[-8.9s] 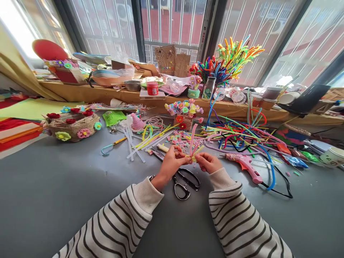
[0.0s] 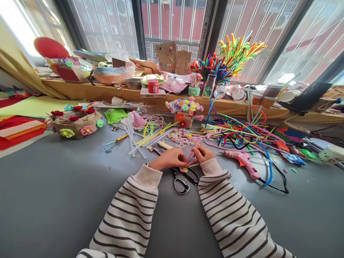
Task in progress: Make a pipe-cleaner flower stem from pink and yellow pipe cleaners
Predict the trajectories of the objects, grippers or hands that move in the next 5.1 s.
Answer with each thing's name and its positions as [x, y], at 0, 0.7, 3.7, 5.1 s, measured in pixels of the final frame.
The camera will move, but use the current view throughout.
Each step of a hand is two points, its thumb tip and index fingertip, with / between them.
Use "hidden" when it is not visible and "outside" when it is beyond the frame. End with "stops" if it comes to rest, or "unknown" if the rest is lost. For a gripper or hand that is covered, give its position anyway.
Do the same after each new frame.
pink and yellow pipe-cleaner flower: [189, 161] [186, 144] [182, 140] [184, 144]
left hand: [189, 166]/[184, 166] [186, 144]/[183, 146] stops
right hand: [194, 148]/[192, 151] [193, 147]/[196, 143] [272, 120]/[248, 118] [187, 146]/[191, 145]

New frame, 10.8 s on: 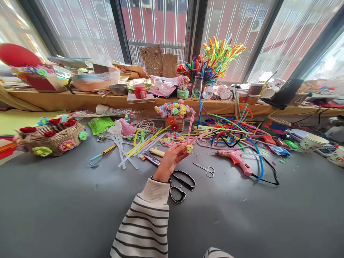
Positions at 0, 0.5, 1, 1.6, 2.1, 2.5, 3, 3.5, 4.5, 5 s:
pink and yellow pipe-cleaner flower: [189, 145] [188, 147] [186, 145] [180, 145] [183, 146] [182, 146] [182, 145] [182, 145] [181, 144] [179, 144]
left hand: [185, 145]/[185, 145] [185, 146]/[185, 145] [184, 145]/[181, 145] [181, 146]/[177, 143] [182, 149]/[179, 145] [180, 148]/[176, 145] [181, 148]/[178, 145] [183, 147]/[180, 146] [181, 145]/[176, 143] [180, 146]/[177, 144]

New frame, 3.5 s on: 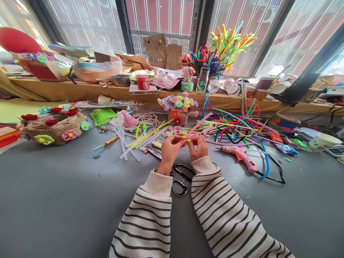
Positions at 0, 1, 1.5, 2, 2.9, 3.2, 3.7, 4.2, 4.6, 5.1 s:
left hand: [187, 141]/[184, 140] [185, 139]/[180, 137] [184, 140]/[181, 138] [185, 141]/[188, 141] [186, 142]/[177, 139] stops

